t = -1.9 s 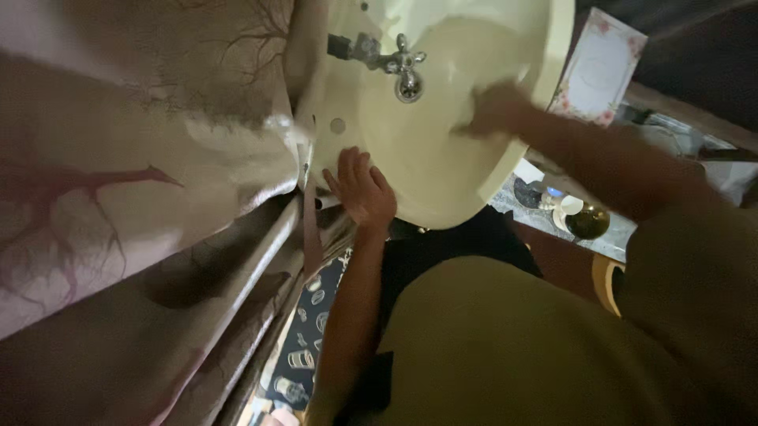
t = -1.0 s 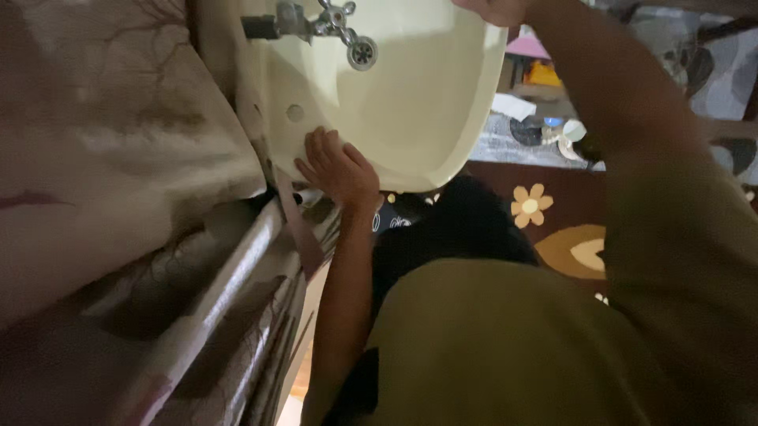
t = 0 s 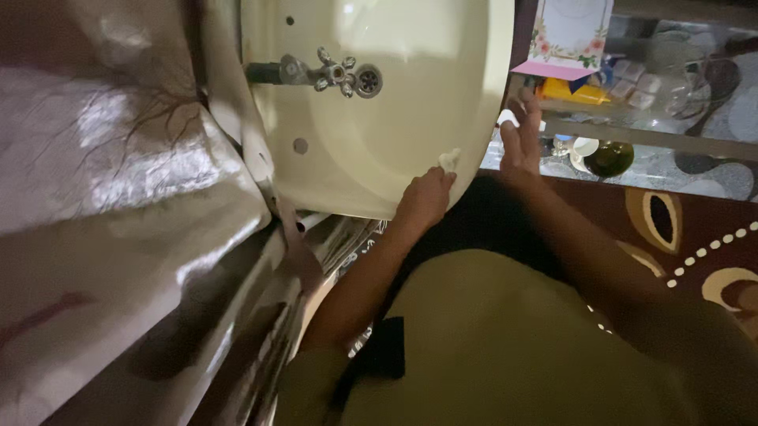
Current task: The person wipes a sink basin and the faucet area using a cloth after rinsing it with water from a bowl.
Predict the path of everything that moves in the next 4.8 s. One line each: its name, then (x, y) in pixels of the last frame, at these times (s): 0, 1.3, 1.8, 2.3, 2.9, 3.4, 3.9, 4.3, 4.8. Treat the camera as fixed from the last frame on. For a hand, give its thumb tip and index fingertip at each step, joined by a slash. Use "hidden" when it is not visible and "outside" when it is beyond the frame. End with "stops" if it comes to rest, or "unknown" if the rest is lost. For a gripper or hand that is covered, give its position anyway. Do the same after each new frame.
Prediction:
small crumpled white cloth: (449, 161) (418, 180) (449, 97) (451, 44) (414, 164) (456, 54) outside outside outside
left hand: (449, 177)/(447, 177) (416, 177)/(406, 172) (442, 86)/(440, 91) (439, 45)/(439, 48) (409, 159)/(410, 158) (445, 57)/(448, 58) outside outside outside
right hand: (505, 123)/(521, 90) (501, 136)/(510, 110) (486, 145)/(495, 123) (485, 143)/(497, 123) (488, 145)/(497, 122) (488, 139)/(495, 125) (487, 129)/(493, 120) (488, 125)/(492, 115) (484, 122)/(485, 97)

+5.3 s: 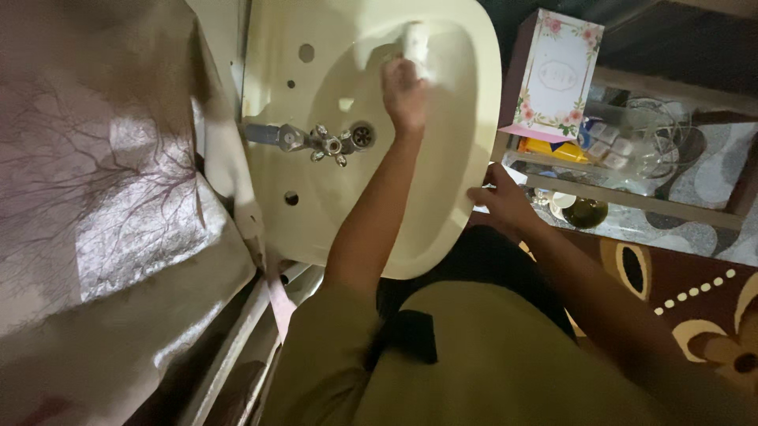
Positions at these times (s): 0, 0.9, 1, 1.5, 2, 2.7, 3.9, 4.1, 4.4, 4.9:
small crumpled white cloth: (416, 43) (436, 26) (446, 34) (433, 196) (361, 98) (459, 62) (389, 198) (382, 184) (394, 173) (388, 47)
left hand: (409, 66)/(407, 61) (464, 68)/(449, 31) (462, 68)/(453, 35) (421, 198)/(432, 186) (395, 104)/(392, 83) (467, 80)/(466, 73) (377, 198)/(380, 197) (369, 190)/(375, 183) (394, 192)/(394, 176) (340, 223)/(333, 202)
right hand: (471, 193)/(476, 174) (470, 189)/(471, 170) (472, 189)/(472, 166) (468, 185)/(476, 166) (470, 191)/(477, 180) (471, 188)/(471, 166) (428, 227)/(428, 207) (406, 213)/(407, 187) (396, 193)/(395, 179) (390, 61)/(406, 38)

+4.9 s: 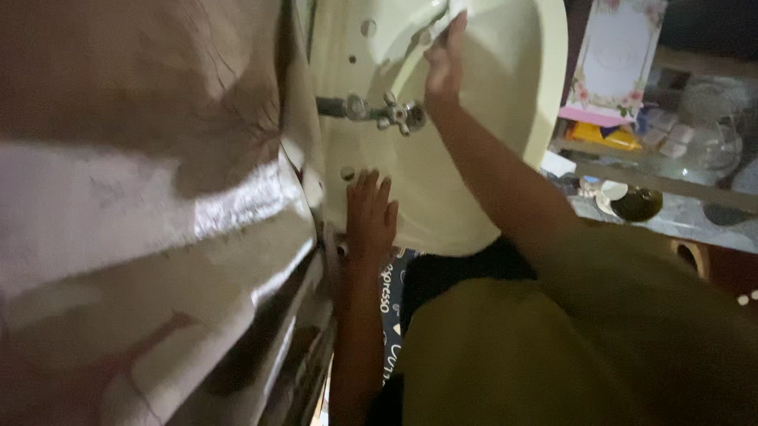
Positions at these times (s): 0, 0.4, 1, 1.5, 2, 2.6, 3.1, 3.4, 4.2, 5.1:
small crumpled white cloth: (441, 26) (387, 59) (424, 211) (447, 35) hidden hidden hidden hidden hidden (445, 139)
left hand: (393, 199)/(387, 177) (385, 196)/(376, 176) (386, 198)/(375, 177) (379, 198)/(371, 178) (377, 197)/(374, 179) (378, 197)/(375, 179) (378, 200)/(375, 183) (378, 199)/(375, 183) (379, 200)/(376, 184) (380, 202)/(380, 189)
right hand: (443, 40)/(459, 17) (382, 106)/(389, 70) (431, 212)/(414, 200) (432, 84)/(448, 43) (384, 150)/(399, 110) (473, 201)/(480, 192) (444, 168)/(450, 123) (452, 199)/(459, 186) (469, 101)/(484, 78) (454, 140)/(446, 138)

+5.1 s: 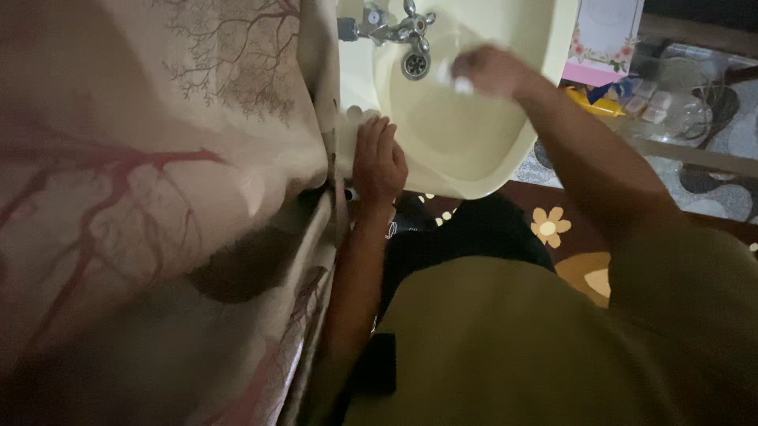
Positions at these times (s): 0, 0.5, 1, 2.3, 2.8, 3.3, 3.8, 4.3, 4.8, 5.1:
small crumpled white cloth: (454, 78) (458, 120) (462, 159) (529, 102) (513, 135) (522, 109) (492, 177) (421, 169) (352, 161) (439, 189)
left hand: (391, 140)/(391, 125) (390, 136)/(388, 122) (393, 138)/(392, 124) (392, 136)/(394, 126) (392, 137)/(393, 122) (389, 140)/(391, 122) (382, 137)/(384, 123) (398, 193)/(378, 175) (393, 193)/(383, 181) (420, 182)/(398, 160)

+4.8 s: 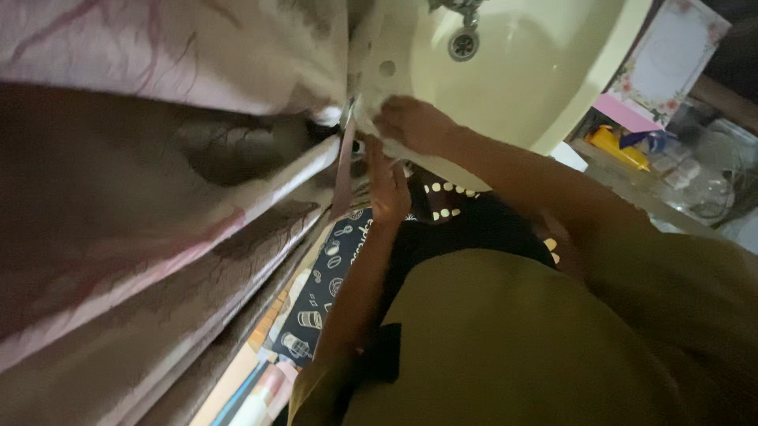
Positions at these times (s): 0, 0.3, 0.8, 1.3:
small crumpled white cloth: (371, 118) (444, 172) (594, 60) (603, 87)
left hand: (399, 161)/(394, 147) (428, 159)/(415, 131) (466, 156)/(454, 154) (463, 157)/(452, 158)
right hand: (394, 136)/(382, 124) (463, 181)/(446, 162) (602, 71)/(600, 69) (571, 108)/(598, 93)

